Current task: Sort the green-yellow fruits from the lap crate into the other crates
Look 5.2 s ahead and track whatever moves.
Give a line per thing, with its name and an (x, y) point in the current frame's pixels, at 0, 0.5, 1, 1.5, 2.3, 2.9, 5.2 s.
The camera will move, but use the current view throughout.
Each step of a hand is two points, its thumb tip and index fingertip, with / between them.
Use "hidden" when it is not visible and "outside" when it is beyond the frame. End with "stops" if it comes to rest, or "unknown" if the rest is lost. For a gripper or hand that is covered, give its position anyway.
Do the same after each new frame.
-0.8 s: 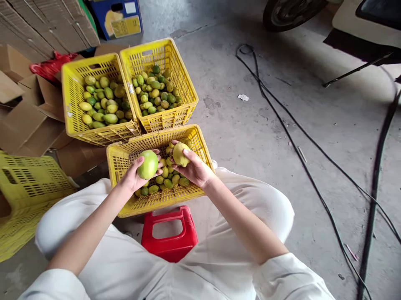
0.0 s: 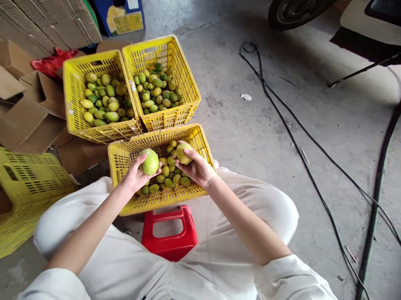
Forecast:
large green fruit: (149, 162) (147, 157) (148, 158) (151, 159) (149, 157) (147, 160) (98, 104)
left hand: (148, 153)/(151, 151) (142, 149)/(149, 147) (139, 154)/(149, 146) stops
right hand: (182, 149)/(182, 142) (187, 144)/(183, 142) (185, 147)/(183, 146) (180, 150)/(178, 147) (184, 149)/(180, 144) (184, 149)/(179, 144) (173, 186)/(175, 190)

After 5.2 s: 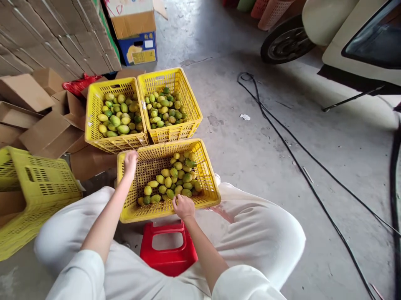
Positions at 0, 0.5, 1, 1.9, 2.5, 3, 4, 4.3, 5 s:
small green fruit: hidden hidden hidden (146, 188) (148, 187) (152, 198) (151, 189) (149, 179) (144, 178)
yellow fruit: hidden hidden hidden hidden (157, 183) (188, 186) (188, 183) (183, 177) (187, 173)
right hand: (175, 197)/(176, 201) (174, 199)/(176, 203) (175, 199)/(177, 203) (175, 199)/(177, 204) (169, 191)/(168, 190) (177, 190)/(180, 176) (186, 180)/(180, 168) (188, 178)/(182, 164) (192, 174)/(191, 166)

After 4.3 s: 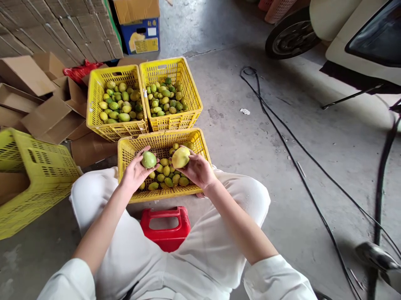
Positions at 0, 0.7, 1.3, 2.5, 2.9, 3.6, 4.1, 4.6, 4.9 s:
small green fruit: (148, 159) (144, 158) (133, 155) (151, 159) (145, 163) (151, 161) (149, 164) (148, 163) (149, 160)
yellow fruit: (181, 157) (185, 154) (192, 152) (185, 157) (185, 159) (189, 161) (187, 158) (183, 159) (185, 162)
left hand: (147, 154)/(149, 149) (144, 156)/(143, 151) (131, 154)/(133, 149) (146, 160)/(152, 150) (146, 154)/(152, 159) (149, 155)/(154, 153) (150, 155)/(152, 155) (153, 159)/(153, 157) (146, 155)/(152, 153)
right hand: (186, 156)/(181, 146) (190, 154)/(189, 148) (201, 152)/(195, 141) (193, 152)/(189, 145) (184, 150)/(182, 147) (192, 155)/(188, 153) (183, 155)/(183, 148) (185, 156)/(179, 148) (184, 155)/(182, 152)

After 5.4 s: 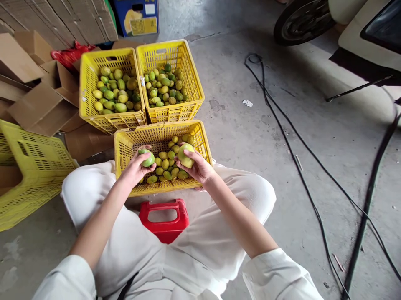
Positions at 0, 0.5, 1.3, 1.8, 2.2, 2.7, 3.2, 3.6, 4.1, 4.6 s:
small green fruit: (146, 157) (146, 157) (147, 158) (148, 154) (150, 157) (142, 155) (145, 149) (154, 159) (152, 166) (154, 156)
yellow fruit: (186, 155) (183, 151) (183, 155) (183, 150) (185, 152) (185, 159) (180, 149) (182, 155) (180, 159) (180, 151)
left hand: (151, 153)/(150, 150) (150, 152)/(149, 151) (149, 151)/(149, 153) (145, 151)/(149, 145) (148, 149)/(152, 150) (148, 149)/(144, 150) (144, 150)/(142, 144) (151, 157)/(155, 148) (153, 155)/(154, 159) (155, 160)/(157, 145)
right hand: (182, 150)/(181, 145) (185, 148)/(182, 142) (179, 153)/(181, 148) (184, 146)/(181, 143) (188, 146)/(183, 143) (182, 149)/(182, 148) (183, 147)/(179, 144) (182, 147)/(180, 148) (177, 156)/(176, 152) (185, 150)/(179, 141)

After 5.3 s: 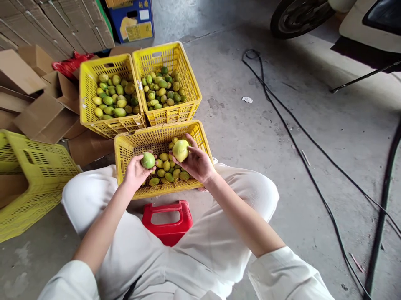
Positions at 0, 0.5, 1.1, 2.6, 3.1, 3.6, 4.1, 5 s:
small green fruit: (148, 160) (152, 167) (149, 167) (151, 159) (152, 165) (153, 166) (153, 157) (150, 168)
yellow fruit: (181, 150) (181, 161) (181, 157) (179, 154) (186, 154) (183, 157) (180, 149) (183, 156)
left hand: (145, 155)/(150, 153) (158, 161)/(157, 161) (157, 160)/(154, 160) (147, 155)/(151, 152) (151, 157)/(154, 155) (157, 160)/(156, 161) (150, 156)/(152, 151) (154, 156)/(156, 162)
right hand: (185, 147)/(185, 135) (179, 149)/(176, 151) (177, 150)/(177, 149) (185, 147)/(179, 145) (187, 143)/(181, 143) (178, 150)/(178, 146) (184, 145)/(183, 143) (178, 150)/(178, 149)

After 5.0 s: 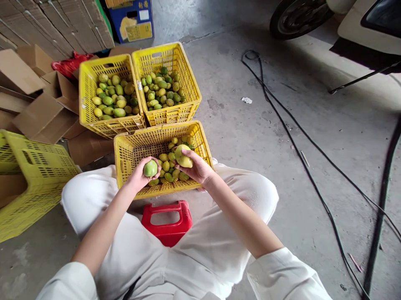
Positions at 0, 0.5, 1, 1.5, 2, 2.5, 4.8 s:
small green fruit: (150, 168) (148, 158) (150, 159) (151, 166) (150, 163) (134, 164) hidden
yellow fruit: (184, 156) (182, 150) (180, 152) (183, 155) (187, 153) (149, 139) hidden
left hand: (154, 156)/(156, 162) (144, 152)/(147, 151) (144, 156)/(150, 149) (150, 159)/(155, 155) (152, 158)/(154, 156) (132, 158)/(134, 158) (120, 179)/(128, 175)
right hand: (178, 150)/(178, 149) (186, 147)/(181, 140) (186, 148)/(182, 143) (186, 145)/(183, 144) (178, 152)/(180, 145) (148, 132)/(148, 132) (164, 169)/(168, 166)

